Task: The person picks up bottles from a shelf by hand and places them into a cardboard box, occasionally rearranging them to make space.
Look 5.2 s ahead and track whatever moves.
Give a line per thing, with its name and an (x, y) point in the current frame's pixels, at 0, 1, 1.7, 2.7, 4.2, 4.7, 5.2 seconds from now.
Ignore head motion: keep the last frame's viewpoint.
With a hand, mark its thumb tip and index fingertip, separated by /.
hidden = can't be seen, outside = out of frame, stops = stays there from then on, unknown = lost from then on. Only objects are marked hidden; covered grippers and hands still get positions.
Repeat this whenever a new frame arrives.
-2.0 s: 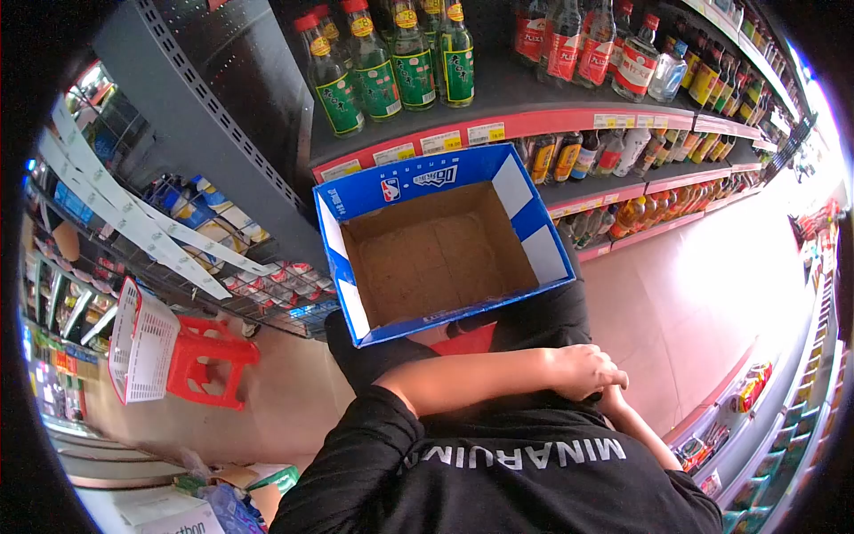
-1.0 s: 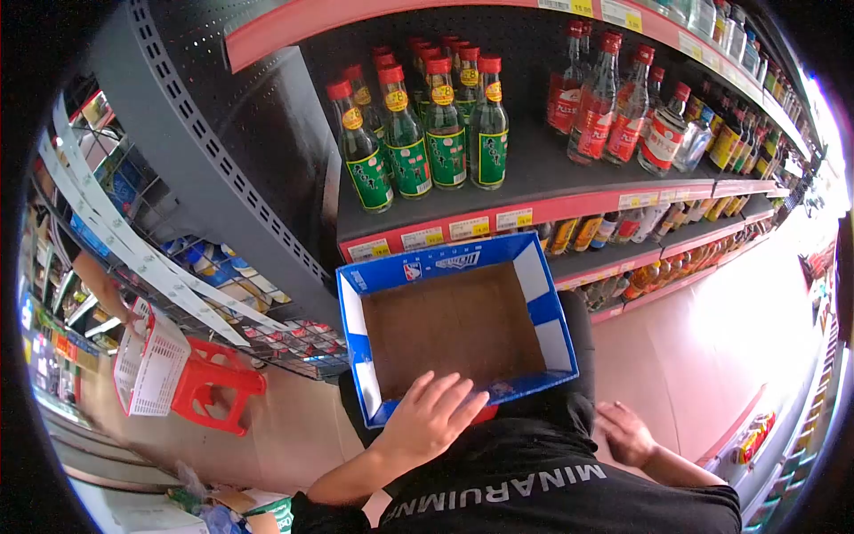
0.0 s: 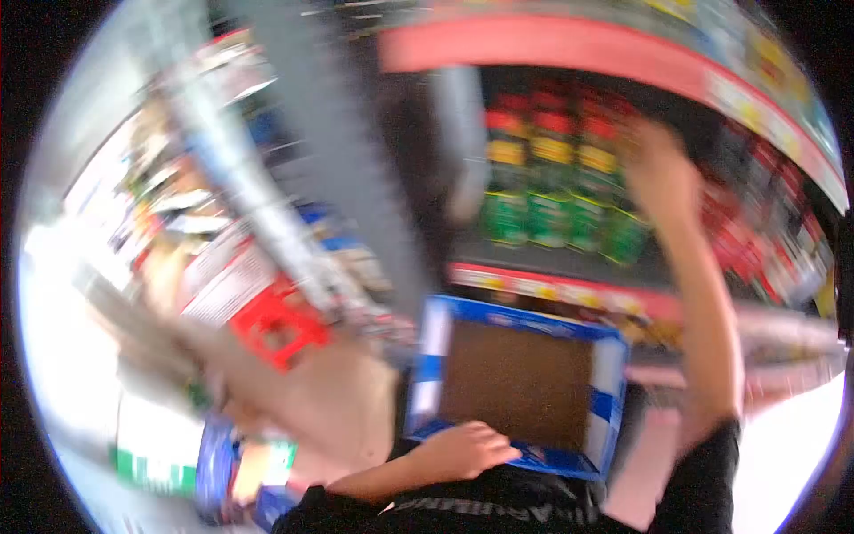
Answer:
blue cardboard box: (516, 387) (516, 380) (521, 382) (517, 370) (507, 363) (512, 365) (520, 372)
green-label glass bottle with red cap: (627, 214) (654, 231) (480, 372) (450, 399) (442, 398) stops
left hand: (492, 460)/(517, 451) (501, 464)/(516, 450) (500, 464)/(519, 451) (488, 448)/(512, 436) (480, 453)/(499, 440) (489, 448)/(510, 437) (492, 444)/(517, 437)
right hand: (629, 148)/(639, 128) (687, 204)/(693, 194) (469, 366)/(467, 348) (466, 404)/(453, 389) (574, 466)/(574, 457) (574, 462)/(578, 453) (601, 241)/(603, 218)

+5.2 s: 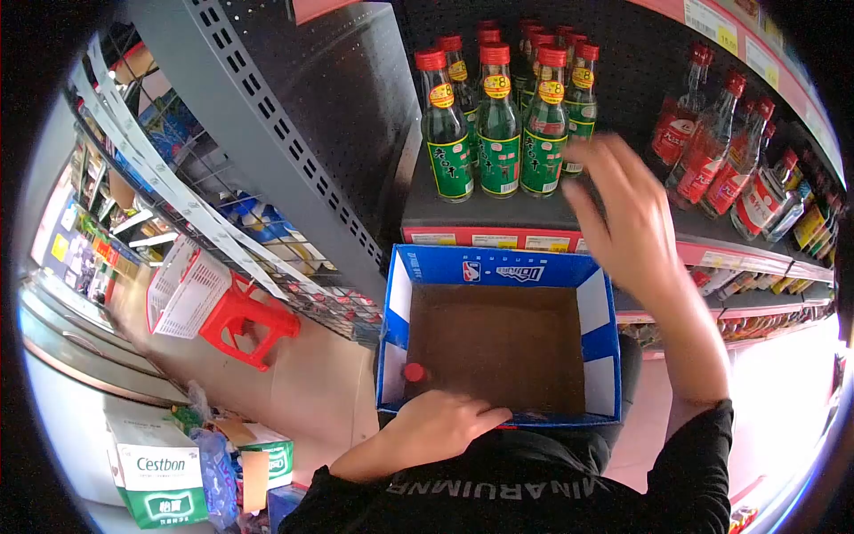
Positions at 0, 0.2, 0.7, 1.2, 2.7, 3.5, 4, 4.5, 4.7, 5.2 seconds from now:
green-label glass bottle with red cap: (447, 136) (447, 136) (442, 151) (443, 314) (461, 334) (499, 383) (553, 386) (569, 387) stops
left hand: (480, 424)/(506, 413) (480, 427)/(506, 414) (475, 429)/(501, 415) (473, 432)/(497, 416) (480, 432)/(494, 418) (479, 427)/(490, 416) (482, 430)/(498, 415) (499, 401)/(512, 376) (512, 129)/(509, 82) (529, 106)/(510, 85)
right hand: (575, 186)/(575, 158) (473, 84)/(463, 71) (414, 79)/(418, 62) (426, 285)/(419, 266) (462, 343)/(457, 325) (516, 398)/(508, 387) (570, 400)/(562, 386) (576, 153)/(571, 130) (564, 91)/(568, 50) (556, 79)/(572, 50)

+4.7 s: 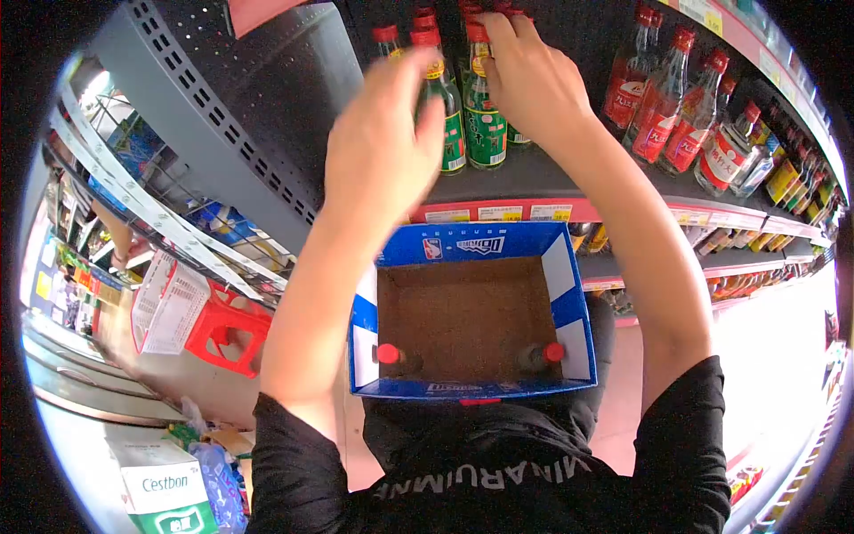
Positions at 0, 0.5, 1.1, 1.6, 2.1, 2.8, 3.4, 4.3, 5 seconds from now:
green-label glass bottle with red cap: (443, 113) (445, 120) (500, 293) (496, 343) (480, 344) (479, 348) (479, 349) stops
green-label glass bottle with red cap: (484, 107) (485, 108) (489, 122) (492, 125) (506, 301) (496, 277) (518, 288) (527, 293) (527, 293)
left hand: (436, 103)/(429, 60) (459, 81)/(440, 64) (521, 306)/(516, 261) (492, 360)/(500, 337) (470, 354)/(474, 346) (468, 357)/(470, 347) (473, 360)/(470, 345) (463, 354)/(480, 328) (420, 397)/(429, 388)
right hand: (493, 62)/(493, 24) (485, 52)/(499, 23) (482, 53)/(501, 30) (498, 78)/(521, 38) (512, 303)/(513, 267) (500, 281)/(492, 271) (529, 294)/(519, 270) (563, 288)/(558, 277) (562, 261)/(568, 215)

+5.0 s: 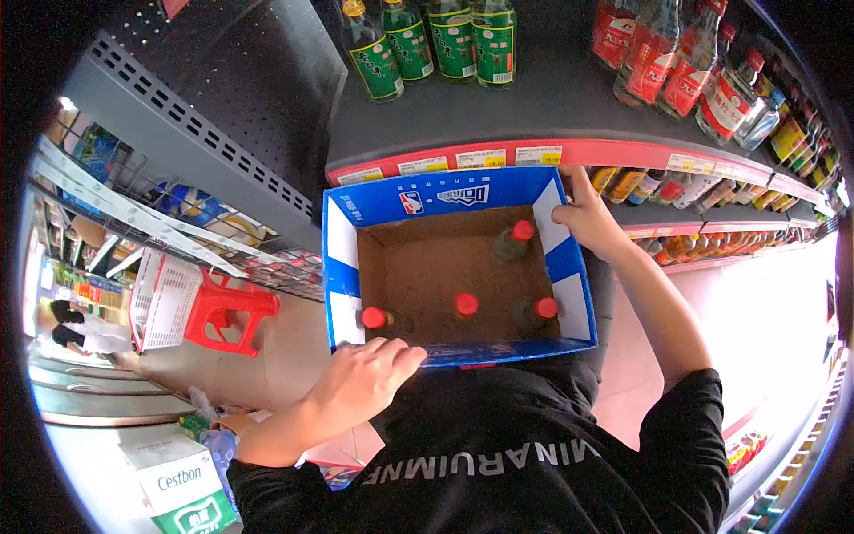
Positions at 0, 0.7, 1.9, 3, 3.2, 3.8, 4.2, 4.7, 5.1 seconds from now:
blue cardboard box: (458, 270) (457, 286) (515, 315) (483, 261) (482, 267) stops
green-label glass bottle with red cap: (466, 311) (466, 311) (466, 311) (466, 311) (466, 311) (445, 280) (450, 285) stops
green-label glass bottle with red cap: (514, 240) (514, 240) (514, 240) (514, 240) (514, 240) (528, 285) (531, 286) (528, 289) (532, 273)
left hand: (404, 367)/(413, 356) (396, 384)/(410, 374) (415, 428)/(439, 424) (418, 386)/(440, 358) (416, 397)/(437, 358) (414, 238)/(415, 240) (458, 253)/(455, 254) (437, 254)/(438, 253) (468, 256)/(474, 254)
right hand: (555, 209)/(559, 159) (567, 228)/(558, 173) (678, 273)/(670, 199) (605, 171)/(606, 117) (562, 243)/(551, 217) (458, 346)/(461, 344) (470, 352)/(472, 349) (474, 356)/(477, 352) (484, 339)/(485, 332)

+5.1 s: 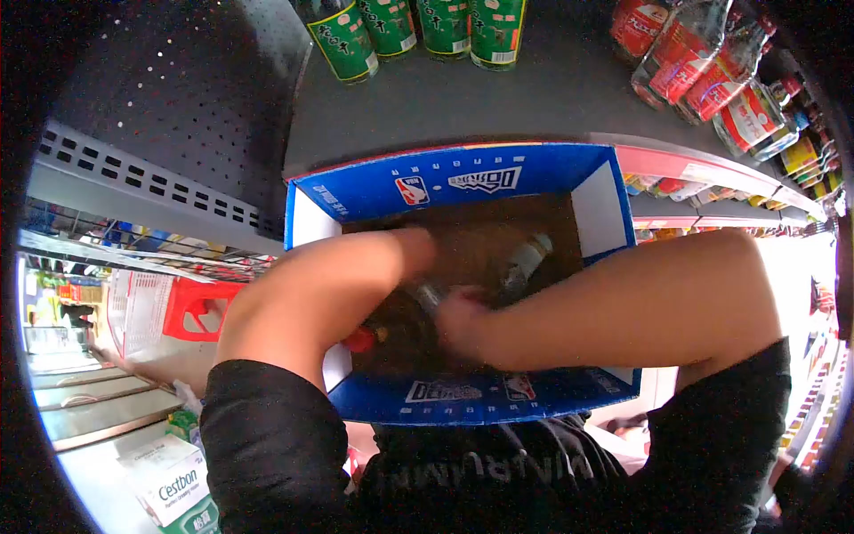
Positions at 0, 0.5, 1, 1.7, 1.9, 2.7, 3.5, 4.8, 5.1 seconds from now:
green-label glass bottle with red cap: (427, 295) (461, 311) (457, 347) (452, 346) (430, 339) (473, 344) (480, 351) (484, 347) (483, 344)
green-label glass bottle with red cap: (518, 271) (493, 253) (499, 343) (487, 341) (491, 344) (512, 354) stops
green-label glass bottle with red cap: (496, 27) (496, 27) (496, 27) (496, 27) (496, 27) (496, 27) (505, 29) (509, 299) (507, 296)
left hand: (450, 265)/(457, 260) (427, 319)/(452, 309) (429, 373)/(424, 369) (451, 371)/(451, 367) (450, 358)/(441, 350) (452, 361)/(455, 356) (458, 373)/(470, 360) (457, 360)/(466, 351) (453, 359)/(465, 346)
right hand: (467, 347)/(468, 338) (528, 285)/(519, 269) (518, 369)/(509, 351) (524, 389)/(527, 373) (523, 391)/(516, 367) (526, 383)/(515, 361) outside (533, 326)/(518, 311) (528, 329)/(513, 313)

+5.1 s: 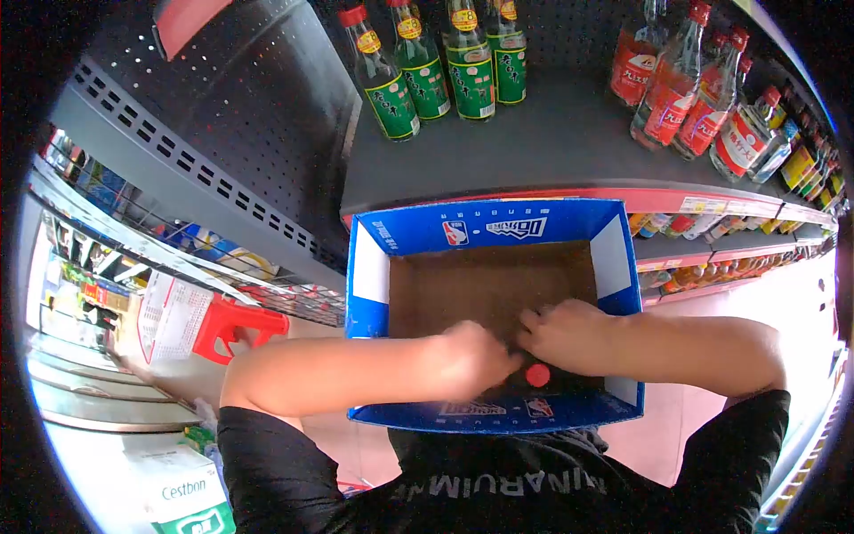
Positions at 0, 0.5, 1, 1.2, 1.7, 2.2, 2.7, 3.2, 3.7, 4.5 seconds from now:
green-label glass bottle with red cap: (384, 84) (383, 84) (380, 96) (377, 99) (475, 334) (468, 336) (469, 350) (455, 358) stops
left hand: (481, 378)/(492, 368) outside (369, 39)/(360, 25) (369, 48)/(360, 31) (443, 327)/(439, 312) (457, 339)/(455, 336) (466, 362)/(478, 345) (454, 373)/(461, 330) (413, 2)/outside (406, 38)/(389, 16)

